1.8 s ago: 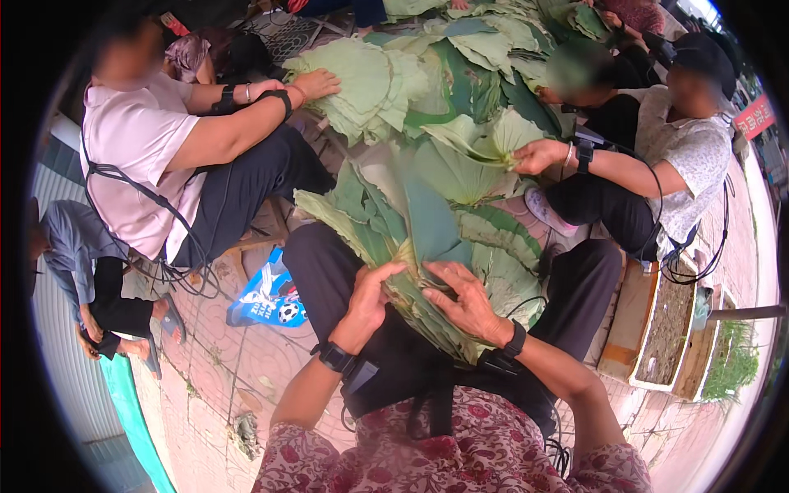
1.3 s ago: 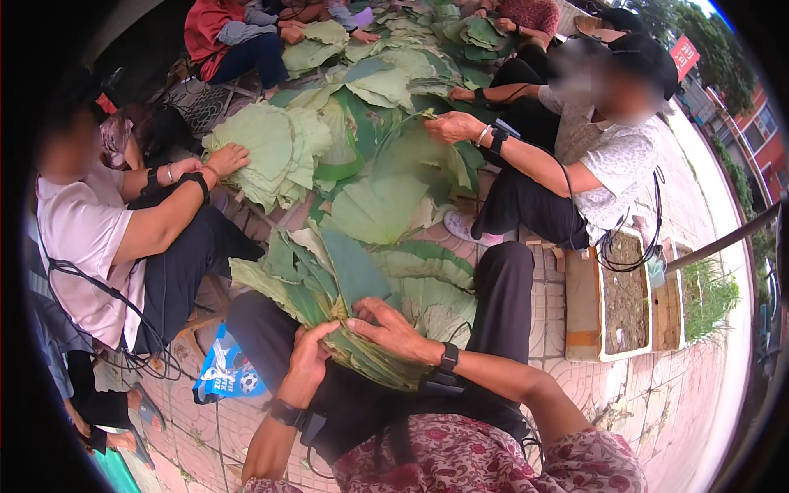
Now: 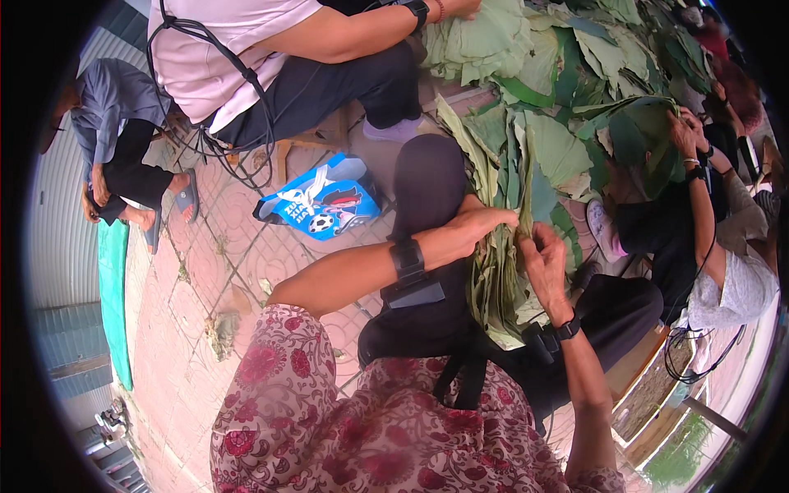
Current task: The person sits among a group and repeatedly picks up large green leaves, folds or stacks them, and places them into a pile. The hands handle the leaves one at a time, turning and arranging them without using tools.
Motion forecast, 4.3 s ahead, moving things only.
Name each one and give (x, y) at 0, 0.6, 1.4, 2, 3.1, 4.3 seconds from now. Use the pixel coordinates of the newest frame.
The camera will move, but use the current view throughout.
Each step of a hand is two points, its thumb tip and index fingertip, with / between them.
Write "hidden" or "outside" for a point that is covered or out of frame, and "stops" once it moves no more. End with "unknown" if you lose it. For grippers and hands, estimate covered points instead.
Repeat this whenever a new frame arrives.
bundle of folded lotus leaves: (499, 228) (479, 222) (482, 221) (475, 212) (459, 235) (463, 207)
pale veined lotus leaf: hidden (571, 202) (553, 159) (575, 153) (575, 153) hidden
left hand: (517, 223)/(511, 231) (479, 225)/(475, 217) (471, 235)/(461, 220) (481, 225)/(478, 217) (468, 243)/(462, 227) (461, 241)/(454, 226)
right hand: (523, 239)/(525, 241) (602, 191)/(598, 196) (546, 185)/(541, 186) (495, 234)/(500, 221) (498, 242)/(485, 238) (558, 173)/(559, 172)

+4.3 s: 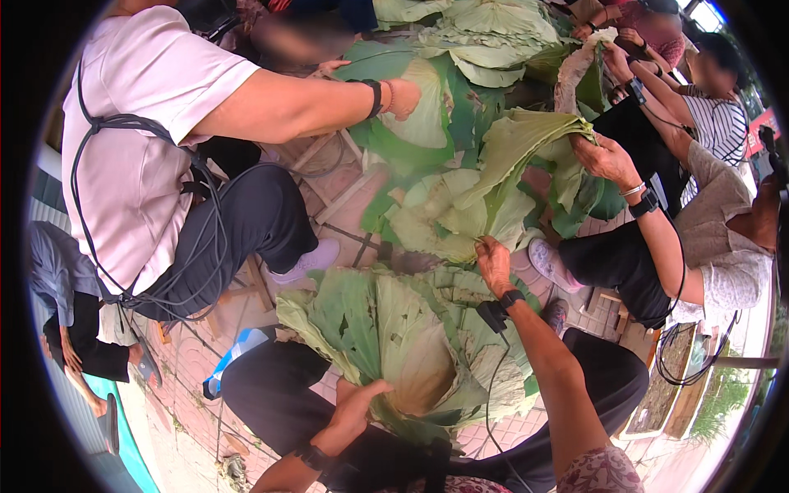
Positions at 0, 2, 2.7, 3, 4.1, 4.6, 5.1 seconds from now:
bundle of folded lotus leaves: (382, 345) (368, 372) (374, 355) (380, 346) (379, 340) (379, 337) (370, 362)
light green lotus leaf: (462, 212) (445, 254) (445, 254) (445, 254) hidden hidden hidden
pale lotus leaf with brown center: hidden hidden hidden (458, 372) (418, 189) (427, 210) (427, 210)
left hand: (391, 386)/(381, 366) (384, 372)/(385, 360) (393, 380)/(386, 361) (395, 371)/(389, 354) (404, 383)/(389, 359) (412, 379)/(383, 349) (388, 364)/(392, 351)
right hand: (482, 241)/(483, 236) (409, 409)/(410, 392) (422, 379)/(420, 375) (478, 333)/(477, 315) (466, 221)/(466, 206) (461, 300)/(457, 287) (402, 396)/(405, 365)

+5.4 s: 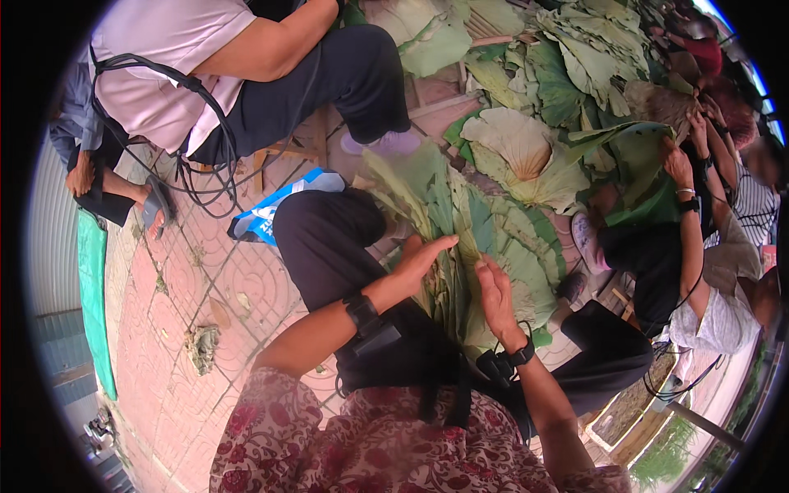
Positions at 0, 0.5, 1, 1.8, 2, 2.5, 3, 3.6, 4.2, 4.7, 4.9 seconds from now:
bundle of folded lotus leaves: (441, 240) (439, 238) (448, 234) (446, 220) (443, 230) (444, 242) (446, 247) (444, 242) (445, 229) stops
light green lotus leaf: hidden (509, 261) (539, 103) (505, 147) (520, 157) (520, 157) (520, 157) (520, 157) (520, 157) hidden hidden
ragged pale lotus leaf: hidden hidden hidden hidden hidden hidden hidden (492, 232) (545, 94) (520, 142) (519, 158)
left hand: (454, 242)/(453, 235) (451, 255)/(445, 241) (448, 259)/(443, 244) (451, 266)/(446, 256) (452, 264)/(448, 250) (455, 239)/(453, 234) (462, 240)/(458, 233) (455, 254)/(448, 237) (450, 262)/(446, 245) (452, 268)/(445, 254) (456, 259)/(450, 244)
right hand: (476, 267)/(473, 257) (516, 258)/(521, 258) (584, 138)/(578, 143) (514, 194)/(518, 188) (520, 201)/(516, 200) (475, 249)/(469, 248) (472, 249)/(479, 238) (500, 251)/(510, 250) (558, 135)/(553, 136) (542, 181)/(536, 180) (530, 211)/(521, 211)

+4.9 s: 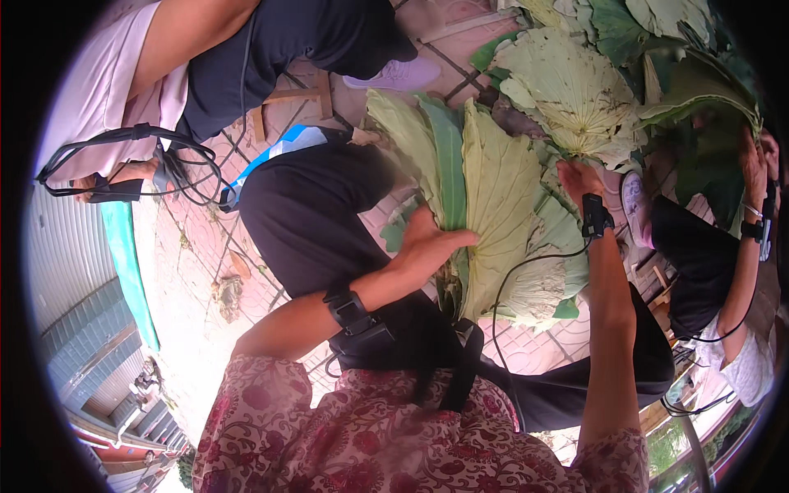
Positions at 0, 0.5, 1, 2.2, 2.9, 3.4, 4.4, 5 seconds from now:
bundle of folded lotus leaves: (462, 197) (474, 216) (484, 217) (480, 192) (478, 188) (474, 196) (492, 228) (493, 239)
yellow-green lotus leaf: (499, 203) (501, 224) (507, 227) (659, 45) (582, 88) (599, 109) stops
left hand: (477, 234)/(473, 210) (480, 222)/(475, 201) (498, 228)/(496, 213) (494, 249)/(493, 222) (488, 256)/(483, 230) (493, 225)/(487, 214) (509, 226)/(513, 210) (514, 245)/(515, 221)
right hand: (580, 162)/(569, 159) (523, 246)/(519, 230) (491, 256)/(510, 225) (715, 104)/(716, 88) (574, 144)/(577, 131) (529, 228)/(532, 212) (512, 269)/(517, 239) (532, 264)/(524, 248)

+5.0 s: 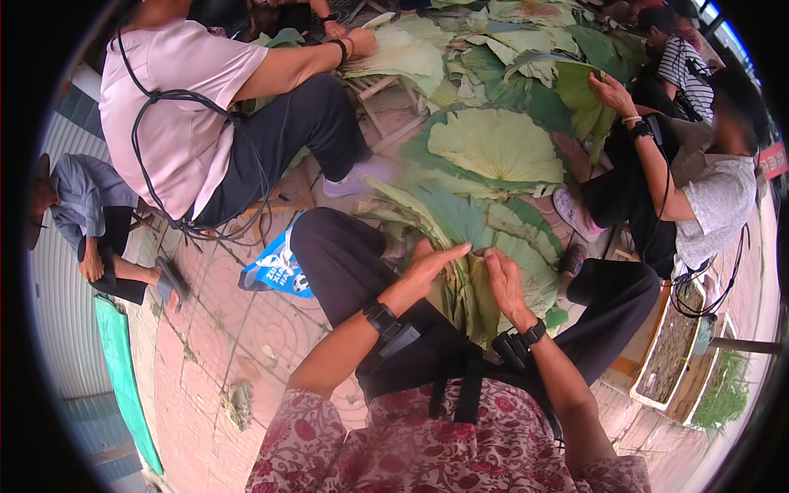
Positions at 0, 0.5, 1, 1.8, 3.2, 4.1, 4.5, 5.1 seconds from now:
bundle of folded lotus leaves: (454, 253) (452, 252) (443, 246) (441, 237) (442, 242) (459, 240) (440, 229) (444, 240)
broad pale green lotus leaf: hidden hidden (500, 248) (500, 105) (481, 153) stops
left hand: (467, 246)/(464, 238) (466, 254)/(462, 243) (458, 259)/(457, 244) (456, 267)/(455, 251) (447, 235)/(446, 239) (484, 249)/(470, 229) (470, 246)/(462, 243) (467, 250)/(461, 246)
right hand: (486, 255)/(480, 255) (480, 262)/(479, 251) (502, 232)/(506, 232) (556, 144)/(548, 146) (456, 280)/(465, 259) (494, 255)/(489, 255) (489, 245)/(486, 242) (508, 237)/(511, 231)

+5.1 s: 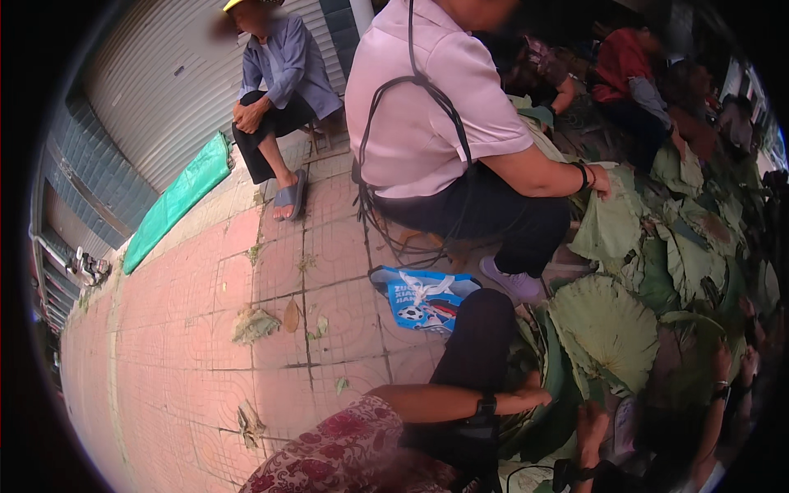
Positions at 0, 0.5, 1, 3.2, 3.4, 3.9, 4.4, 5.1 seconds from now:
bundle of folded lotus leaves: (536, 376) (544, 379) (537, 383) (548, 399) (546, 397) (541, 409) (541, 387) (542, 381)
large green lotus leaf: (565, 394) (584, 403) (649, 249) (598, 324) stops
folded two-tone lotus leaf: hidden hidden hidden (566, 398) (568, 394) (565, 401) (575, 411) (632, 341)
left hand: (546, 396)/(543, 389) (536, 407)/(537, 396) (526, 410)/(529, 399) (570, 396)/(564, 388) (558, 402)/(559, 392) (543, 408)/(549, 395) (535, 405)/(529, 388) (535, 409)/(539, 395)
right hand: (580, 409)/(585, 406) (616, 400)/(619, 396) (692, 315)/(694, 312) (560, 422)/(561, 409) (555, 419)/(556, 416) (545, 423)/(544, 431) (583, 410)/(581, 421) (663, 339)/(653, 344)

